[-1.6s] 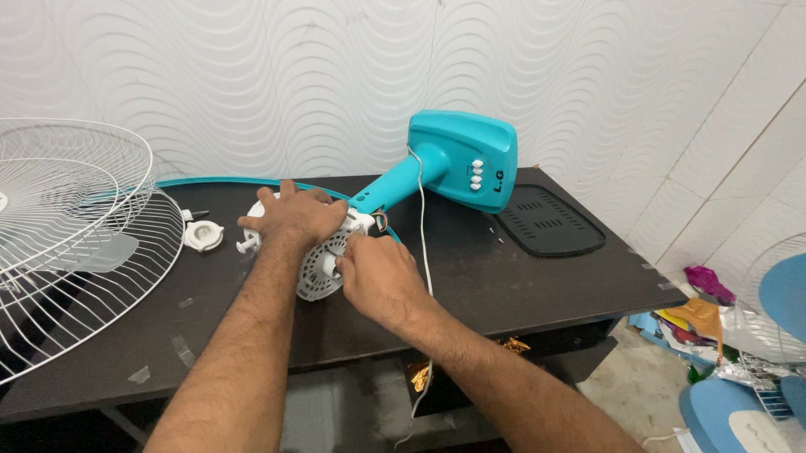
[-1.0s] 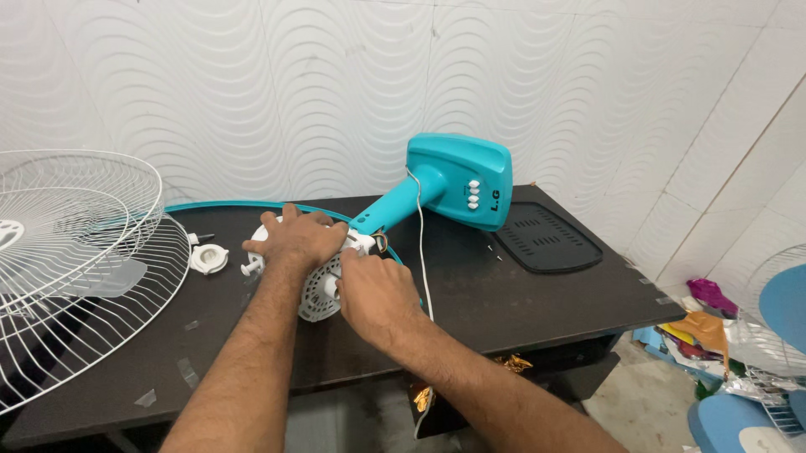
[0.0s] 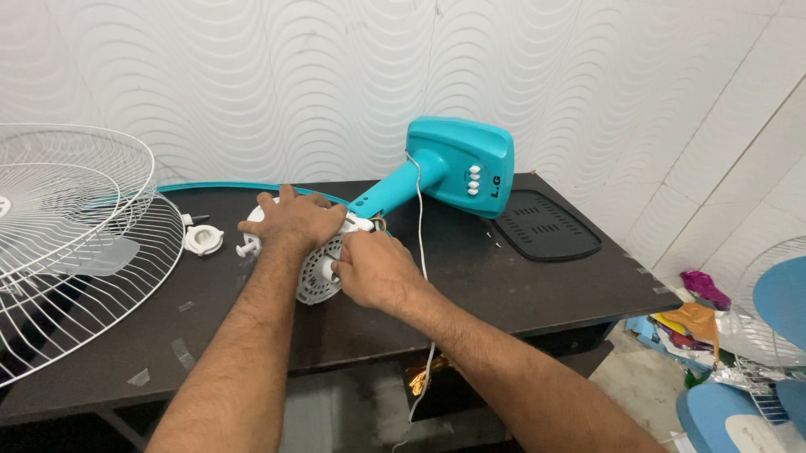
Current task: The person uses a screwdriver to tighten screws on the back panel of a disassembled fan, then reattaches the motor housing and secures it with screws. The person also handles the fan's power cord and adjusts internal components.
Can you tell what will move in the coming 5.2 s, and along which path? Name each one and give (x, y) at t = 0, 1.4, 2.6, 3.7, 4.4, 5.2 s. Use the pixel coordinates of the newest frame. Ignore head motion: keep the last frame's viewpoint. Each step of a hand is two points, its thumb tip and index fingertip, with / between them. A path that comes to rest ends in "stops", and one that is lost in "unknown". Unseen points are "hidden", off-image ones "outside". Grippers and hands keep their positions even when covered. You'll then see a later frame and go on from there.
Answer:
left hand: (339, 214)/(325, 208) (339, 214)/(326, 207) (460, 260)/(453, 225) (472, 279)/(459, 255) (457, 258)/(451, 231) (446, 254)/(441, 231)
right hand: (334, 268)/(351, 273) (333, 264)/(352, 280) (456, 257)/(452, 238) (540, 305)/(545, 294) (500, 355)/(514, 363) (510, 331)/(516, 306)

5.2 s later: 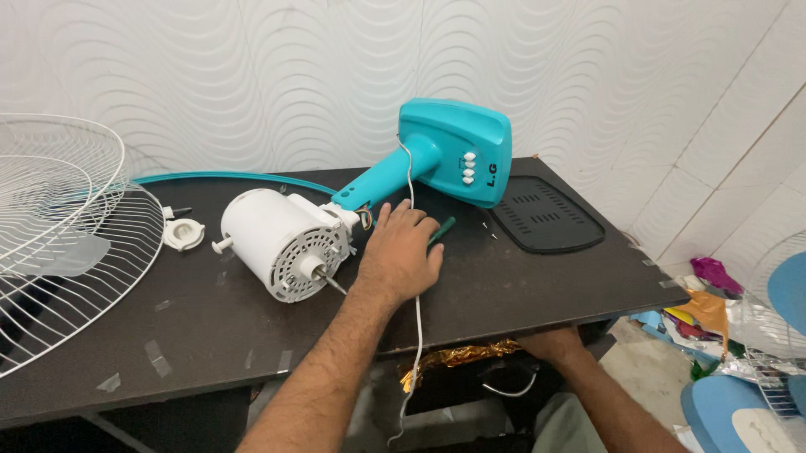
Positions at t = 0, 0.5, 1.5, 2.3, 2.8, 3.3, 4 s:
left hand: (437, 250)/(432, 226) (440, 252)/(434, 228) (463, 259)/(461, 238) (518, 302)/(523, 282) (520, 301)/(523, 280) (514, 299)/(518, 278) (504, 289)/(508, 269)
right hand: (505, 328)/(513, 302) (528, 318)/(538, 296) (543, 331)/(552, 308) (545, 367)/(564, 372) (537, 324)/(543, 298) (535, 305)/(543, 285) (536, 331)/(540, 299)

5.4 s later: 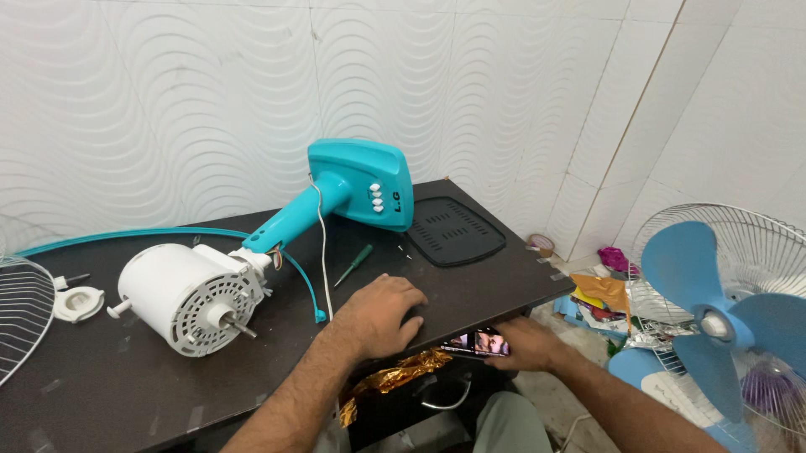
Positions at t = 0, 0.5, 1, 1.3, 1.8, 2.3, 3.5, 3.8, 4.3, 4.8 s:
smartphone: (476, 342) (472, 341) (474, 336) (477, 334) (477, 333) hidden (492, 334) hidden hidden hidden
left hand: (418, 323)/(421, 306) (413, 323)/(416, 305) (406, 322)/(410, 306) (406, 322)/(409, 306) (396, 320)/(398, 305) (324, 267)/(321, 250) (266, 282)/(254, 247) (298, 265)/(309, 236) (352, 268)/(368, 255) (386, 271)/(394, 257)
right hand: (494, 364)/(490, 323) (478, 357)/(474, 328) (464, 349)/(467, 325) (465, 342)/(460, 314) (463, 339)/(460, 313) (368, 371)/(362, 359) (279, 306)/(268, 255) (303, 290)/(288, 259) (353, 287)/(347, 273) (380, 287)/(370, 269)

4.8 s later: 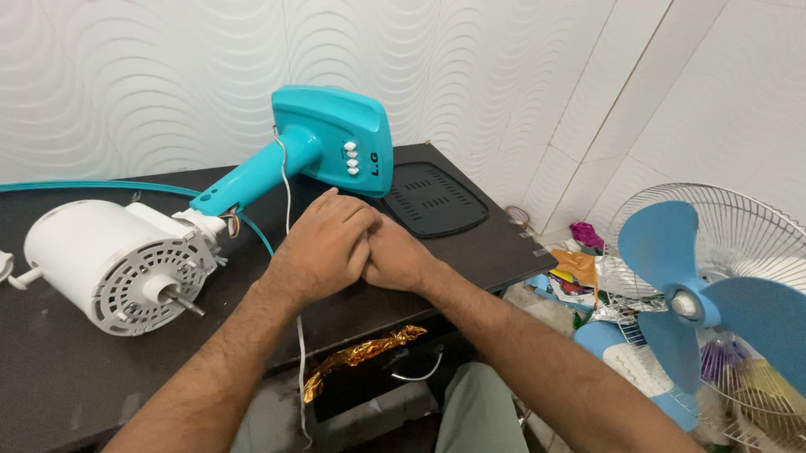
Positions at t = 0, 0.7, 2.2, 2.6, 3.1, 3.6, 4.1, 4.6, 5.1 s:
teal table fan body with white motor: (246, 179) (246, 179) (246, 179) (246, 179) (246, 179) (242, 187) (260, 186) (259, 185) (271, 190)
left hand: (363, 239)/(372, 224) (449, 247)/(453, 220) (427, 260)/(432, 252) (390, 259)/(400, 235) (208, 273)/(186, 199) (172, 284)/(159, 223) (146, 247)/(144, 209) (127, 218)/(141, 203) (109, 177)/(104, 192)
right hand: (356, 256)/(346, 236) (448, 263)/(438, 246) (424, 339)/(429, 335) (411, 255)/(412, 229) (307, 236)/(313, 237) (257, 237)/(220, 195) (237, 221)/(224, 187) (240, 222)/(213, 183) (234, 225)/(216, 187)

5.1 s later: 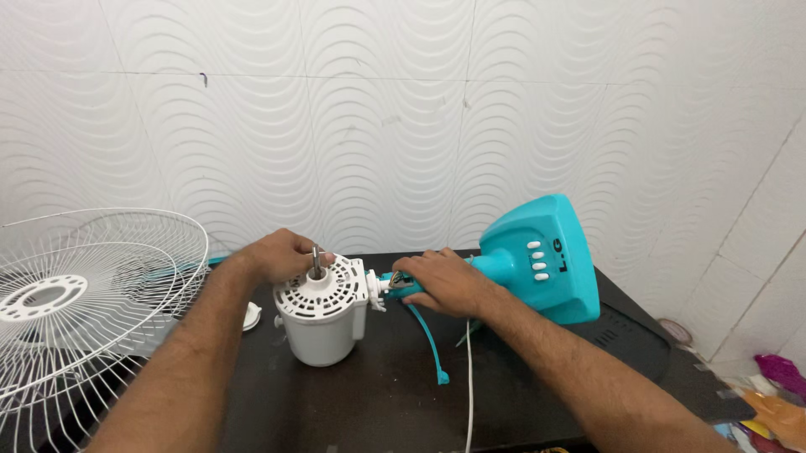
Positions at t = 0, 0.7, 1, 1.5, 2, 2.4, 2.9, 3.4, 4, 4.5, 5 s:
white-headed wing screw: (232, 296) (232, 296) (232, 296) (232, 296) (232, 296) (232, 296) (232, 296) hidden hidden hidden (398, 268)
left hand: (329, 258)/(318, 267) (359, 280)/(328, 251) (359, 281)/(327, 252) (360, 280)/(326, 251) (347, 317)/(331, 254) (352, 353)/(336, 275) (349, 359)/(336, 281) (259, 308)/(262, 279) (270, 309)/(261, 293) (260, 303)/(257, 296) (394, 276)/(396, 246)
right hand: (408, 305)/(397, 271) (406, 310)/(398, 275) (405, 306)/(393, 262) (434, 246)/(421, 215) (467, 293)/(450, 267) (464, 299)/(454, 270) (459, 302)/(450, 271) (402, 351)/(397, 321) (404, 369)/(413, 307) (401, 369)/(410, 308) (422, 272)/(423, 249)

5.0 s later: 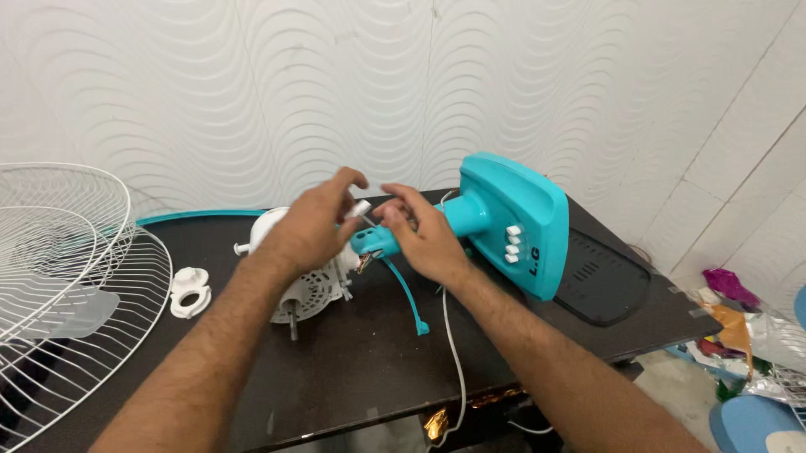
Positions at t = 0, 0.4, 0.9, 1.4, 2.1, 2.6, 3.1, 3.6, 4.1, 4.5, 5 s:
white-headed wing screw: (360, 210) (367, 213) (360, 210) (358, 220) (361, 224) (364, 223) (365, 222) (367, 225) (366, 226) (365, 224) (359, 222)
left hand: (357, 220)/(358, 186) (370, 251)/(348, 230) (362, 257)/(344, 243) (363, 255)/(350, 214) (354, 237)/(335, 231) (346, 240)/(334, 239) (347, 243)/(338, 242) (349, 247)/(340, 244) (348, 250)/(343, 245) (349, 252)/(343, 236) (353, 255)/(339, 241)
right hand: (388, 213)/(387, 188) (372, 203)/(372, 201) (364, 211)/(369, 208) (371, 223)/(368, 215) (374, 218)/(365, 210) (379, 225)/(353, 209) (380, 216)/(361, 206) (367, 229)/(358, 215) (368, 199)/(377, 207) (369, 220)/(351, 206) (365, 222)/(355, 221)

